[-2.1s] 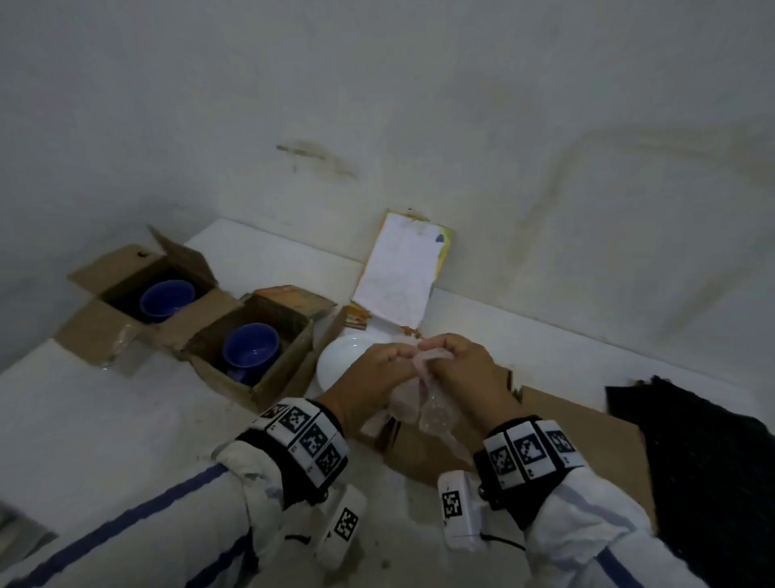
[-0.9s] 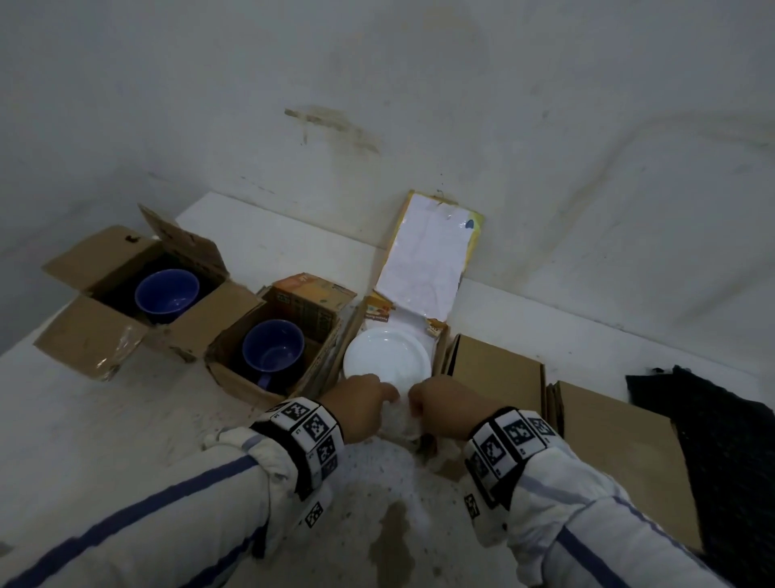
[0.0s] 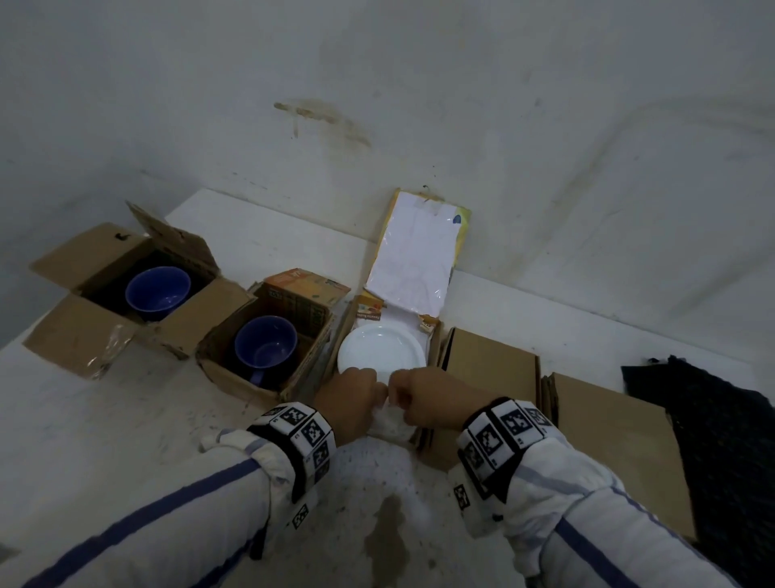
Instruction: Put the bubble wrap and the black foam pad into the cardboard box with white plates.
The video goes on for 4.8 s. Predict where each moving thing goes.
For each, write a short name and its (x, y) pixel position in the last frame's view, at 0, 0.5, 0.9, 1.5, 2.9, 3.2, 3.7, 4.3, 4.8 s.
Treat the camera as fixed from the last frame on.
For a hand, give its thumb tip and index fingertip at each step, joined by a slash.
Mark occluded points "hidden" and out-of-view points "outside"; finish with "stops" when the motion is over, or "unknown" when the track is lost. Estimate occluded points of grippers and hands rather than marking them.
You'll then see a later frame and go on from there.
small black bubble wrap piece: hidden hidden hidden hidden (732, 437) (654, 416) (424, 339) (408, 327) (407, 321)
left hand: (374, 400)/(379, 396) (375, 400)/(371, 393) (369, 403)/(373, 400) (370, 402)/(370, 399) (740, 466)/(740, 411) (668, 390)/(666, 393) (430, 349)/(424, 343) (384, 418)/(383, 381) (383, 414)/(385, 373)
right hand: (409, 408)/(395, 404) (399, 418)/(379, 397) (399, 440)/(402, 430) (402, 418)/(395, 406) (760, 457)/(754, 460) (674, 397)/(706, 410) (429, 358)/(443, 351) (410, 339)/(412, 337) (414, 327)/(417, 340)

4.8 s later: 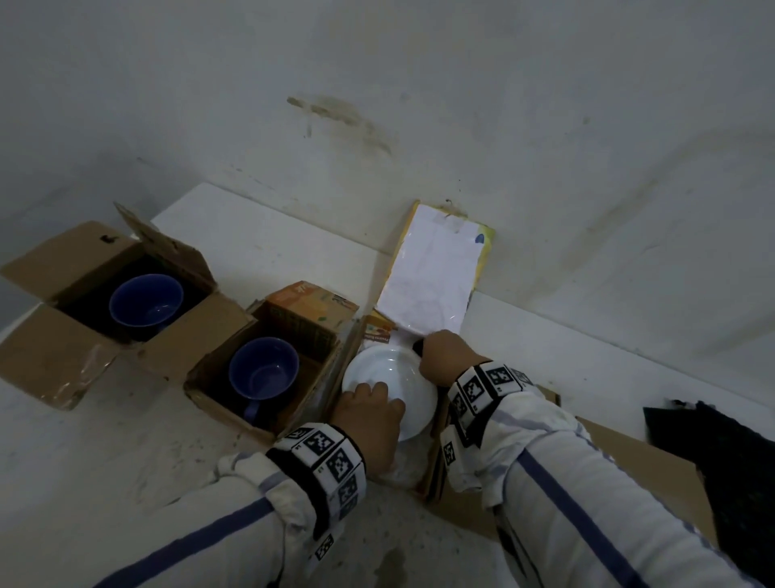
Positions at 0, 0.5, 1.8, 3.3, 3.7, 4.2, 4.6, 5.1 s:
small black bubble wrap piece: (419, 347) (437, 359) stops
small black bubble wrap piece: hidden hidden (723, 476) (341, 435) (340, 440) (348, 438) stops
left hand: (388, 453)/(392, 405) (412, 438)/(401, 407) (691, 478)/(688, 467) (331, 449)/(342, 445) (323, 452)/(325, 444) (439, 433)/(422, 406) (688, 511)/(684, 489) (747, 513)/(735, 505)
right hand: (426, 356)/(430, 371) (490, 371)/(475, 363) (734, 513)/(718, 484) (355, 428)/(343, 423) (341, 437)/(335, 424) (491, 420)/(468, 414) (746, 529)/(738, 512) (774, 534)/(765, 544)

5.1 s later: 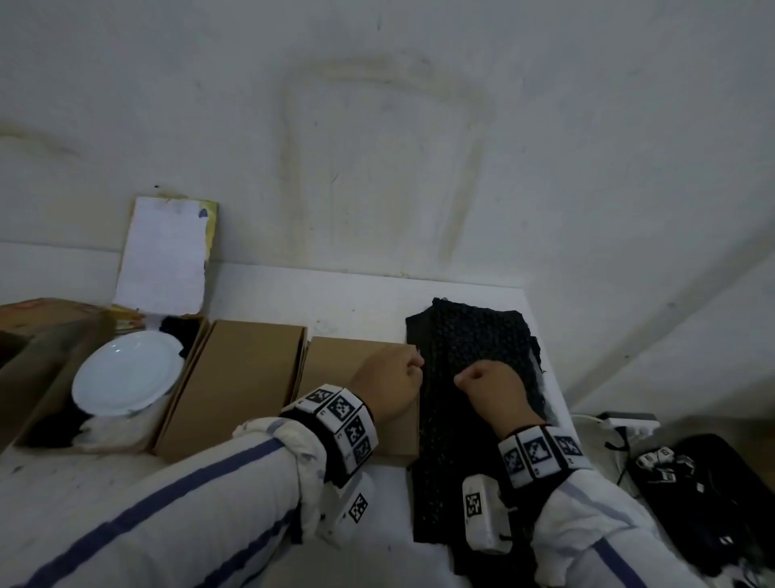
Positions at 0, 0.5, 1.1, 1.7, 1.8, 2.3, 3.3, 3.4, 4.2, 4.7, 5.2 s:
medium black bubble wrap piece: (475, 346) (312, 372) (85, 347) (88, 329) (90, 332) (102, 327) (123, 326) (123, 326) (123, 326) (123, 326) hidden
black bubble wrap sheet: hidden (474, 344) (474, 344) (474, 344) (474, 344) (474, 344) (474, 344) (474, 344) (474, 344) (406, 380) (259, 357)
left hand: (418, 363)/(423, 362) (308, 347)/(324, 337) (87, 344)/(93, 322) (101, 416)/(113, 406) (99, 411)/(109, 407) (96, 409)/(108, 402) (103, 396)/(116, 382) (133, 374)/(147, 360) (409, 384)/(420, 378) (388, 329)/(393, 344) (154, 294)/(160, 303)
right hand: (458, 374)/(459, 385) (318, 371)/(299, 319) (79, 335)/(80, 327) (111, 313)/(104, 322) (115, 323)/(113, 331) (130, 324)/(137, 332) (148, 321)/(151, 314) (178, 329)/(180, 323) (457, 396)/(460, 394) (423, 341)/(421, 341) (262, 336)/(243, 283)

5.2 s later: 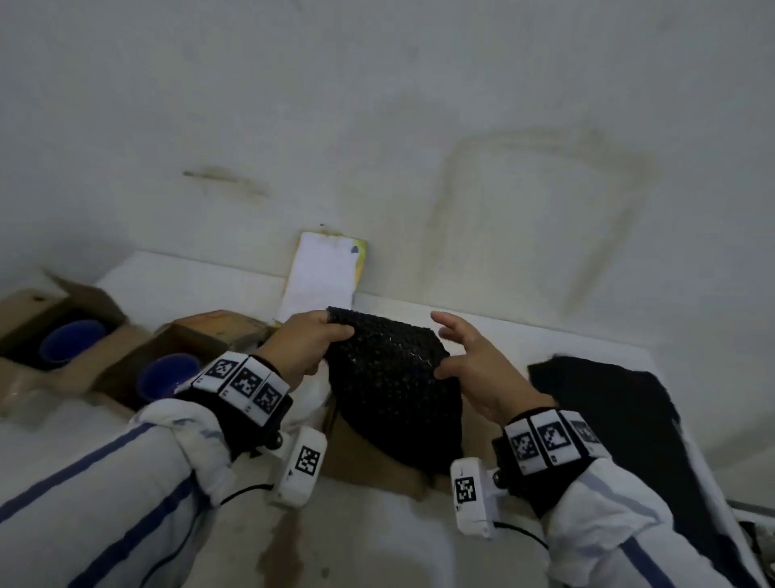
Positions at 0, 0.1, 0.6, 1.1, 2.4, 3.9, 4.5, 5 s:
black bubble wrap sheet: (394, 386) (363, 363) (303, 377) (308, 379) (302, 380) (291, 387) (288, 379) (291, 376)
left hand: (352, 323)/(352, 331) (312, 298)/(315, 307) (238, 377)/(254, 360) (261, 391)/(277, 361) (256, 400)/(259, 390) (266, 399)/(255, 378) (255, 393)/(253, 385) (273, 403)/(261, 379)
right hand: (439, 371)/(427, 321) (403, 350)/(386, 311) (308, 413)/(307, 407) (297, 418)/(301, 415) (320, 402)/(312, 374) (284, 365)/(275, 353) (295, 363)/(300, 348) (313, 370)/(316, 370)

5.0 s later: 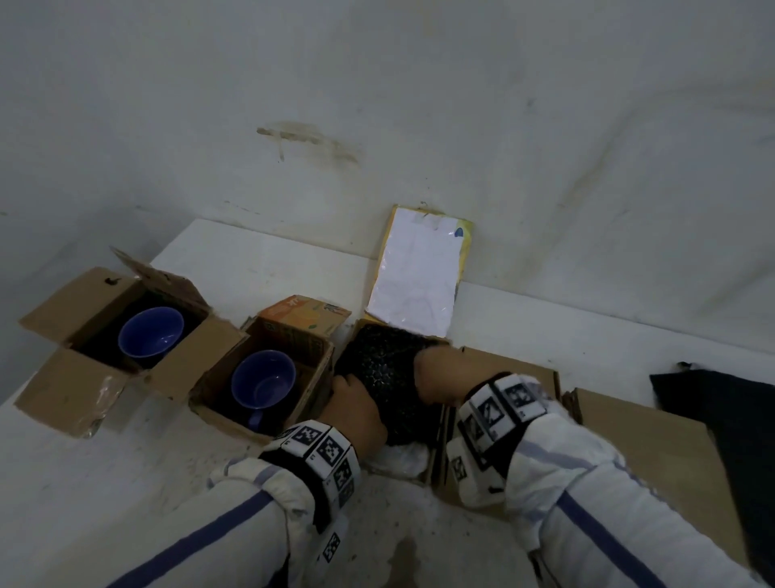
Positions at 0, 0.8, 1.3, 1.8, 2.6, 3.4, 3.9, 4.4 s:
black foam pad: (733, 424) (733, 424) (733, 424) (703, 448) (486, 363) (412, 360) (410, 355) (396, 382)
left hand: (376, 414)/(355, 383) (663, 452)/(660, 439) (746, 476)/(745, 468) outside (460, 317)/(439, 282) (399, 353)/(404, 321) (363, 289)/(349, 295) (346, 313)/(338, 292)
right hand: (423, 381)/(420, 378) (734, 457)/(713, 447) (754, 518)/(748, 505) outside (643, 369)/(632, 335) (451, 311)/(445, 308) (460, 327)/(472, 286) (457, 357)/(443, 325)

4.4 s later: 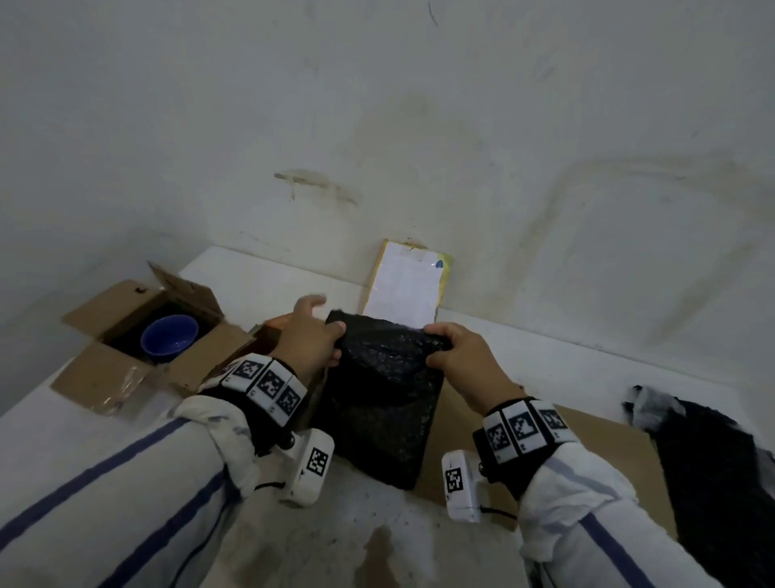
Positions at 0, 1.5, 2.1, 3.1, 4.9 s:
black foam pad: (381, 394) (384, 395) (384, 395) (378, 416) (377, 398)
left hand: (340, 318)/(335, 301) (366, 406)/(375, 362) (363, 420)/(377, 366) (356, 404)/(364, 376) (365, 410)/(345, 381)
right hand: (430, 359)/(420, 333) (394, 433)/(407, 366) (400, 412)/(401, 367) (362, 371)/(345, 363) (392, 381)/(398, 358)

